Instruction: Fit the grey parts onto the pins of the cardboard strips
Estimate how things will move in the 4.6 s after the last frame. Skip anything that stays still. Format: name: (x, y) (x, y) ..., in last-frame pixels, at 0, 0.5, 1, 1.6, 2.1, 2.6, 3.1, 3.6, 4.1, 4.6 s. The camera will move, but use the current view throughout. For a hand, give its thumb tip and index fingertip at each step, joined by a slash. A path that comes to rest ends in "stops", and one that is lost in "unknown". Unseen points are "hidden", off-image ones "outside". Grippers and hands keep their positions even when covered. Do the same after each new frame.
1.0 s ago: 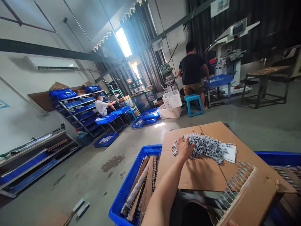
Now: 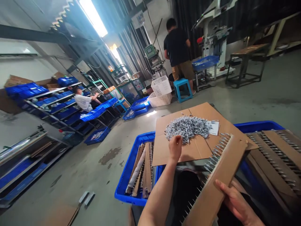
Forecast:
cardboard strip with pins: (215, 185) (217, 189) (216, 190) (215, 189) (212, 187) (217, 190) stops
left hand: (182, 140)/(183, 138) (198, 174)/(196, 173) (202, 178)/(201, 176) (207, 182)/(204, 183) (205, 179)/(201, 183) (201, 176)/(200, 175) (204, 176)/(202, 181) (204, 176)/(202, 179) stops
right hand: (219, 181)/(215, 179) (215, 183)/(211, 183) (213, 183)/(211, 183) (213, 184)/(208, 183) (210, 183)/(206, 182) (213, 184)/(208, 183) stops

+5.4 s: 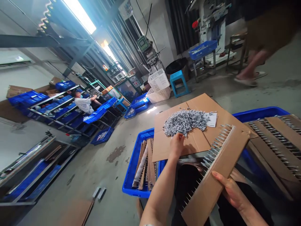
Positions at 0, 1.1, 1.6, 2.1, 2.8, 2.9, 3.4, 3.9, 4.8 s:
small grey part: hidden hidden hidden hidden hidden hidden hidden (198, 168) (202, 174)
left hand: (183, 137)/(184, 138) (197, 164)/(193, 162) (203, 169)/(200, 170) (204, 170)/(201, 172) (207, 169)/(202, 171) (208, 169)/(202, 171) (184, 143)/(186, 140) (194, 159)/(194, 161) (201, 169)/(198, 173)
right hand: (214, 171)/(209, 172) (214, 177)/(208, 174) (212, 176)/(208, 175) (212, 176)/(208, 174) (211, 177)/(208, 175) (211, 177)/(209, 176) (215, 174)/(210, 173) (217, 179)/(212, 176) (215, 180)/(208, 178)

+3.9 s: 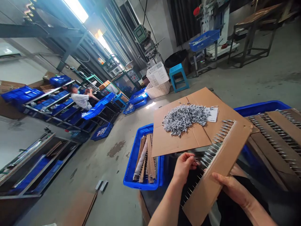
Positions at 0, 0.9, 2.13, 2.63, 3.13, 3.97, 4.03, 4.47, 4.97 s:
cardboard strip with pins: (218, 172) (219, 171) (218, 170) (218, 168) (219, 166) (224, 170) stops
small grey part: (197, 161) (201, 167) hidden hidden hidden hidden hidden hidden hidden
left hand: (194, 153)/(193, 155) (200, 162)/(197, 167) (203, 162)/(201, 166) (180, 135)/(184, 135) unknown
right hand: (215, 171)/(210, 169) (213, 172)/(206, 170) (212, 174)/(205, 172) unknown

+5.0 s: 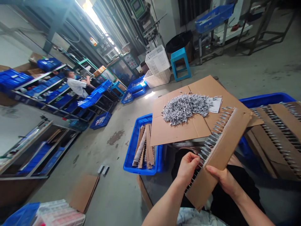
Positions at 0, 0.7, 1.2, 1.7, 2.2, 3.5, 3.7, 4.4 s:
small grey part: hidden hidden hidden hidden hidden (193, 148) (195, 153) (198, 158)
left hand: (201, 159)/(198, 161) (179, 132)/(177, 132) (200, 161)/(198, 165) (202, 160)/(198, 163) (186, 136)/(185, 140) (191, 143)/(192, 144) (194, 151)/(192, 153) (199, 153)/(196, 156)

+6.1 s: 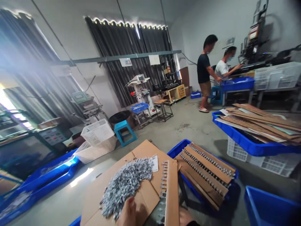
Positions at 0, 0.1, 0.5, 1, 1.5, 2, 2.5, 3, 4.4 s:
cardboard strip with pins: hidden hidden outside (191, 225) (191, 224) (190, 223) (189, 222) (189, 222) (193, 220)

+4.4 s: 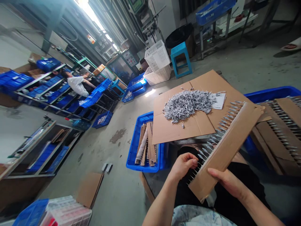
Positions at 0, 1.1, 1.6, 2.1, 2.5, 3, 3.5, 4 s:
left hand: (199, 161)/(197, 161) (193, 148)/(191, 150) (183, 128)/(184, 127) (199, 166)/(196, 166) (197, 164)/(195, 164) (200, 166)/(197, 165) (199, 165)/(195, 163) (202, 167)/(197, 163)

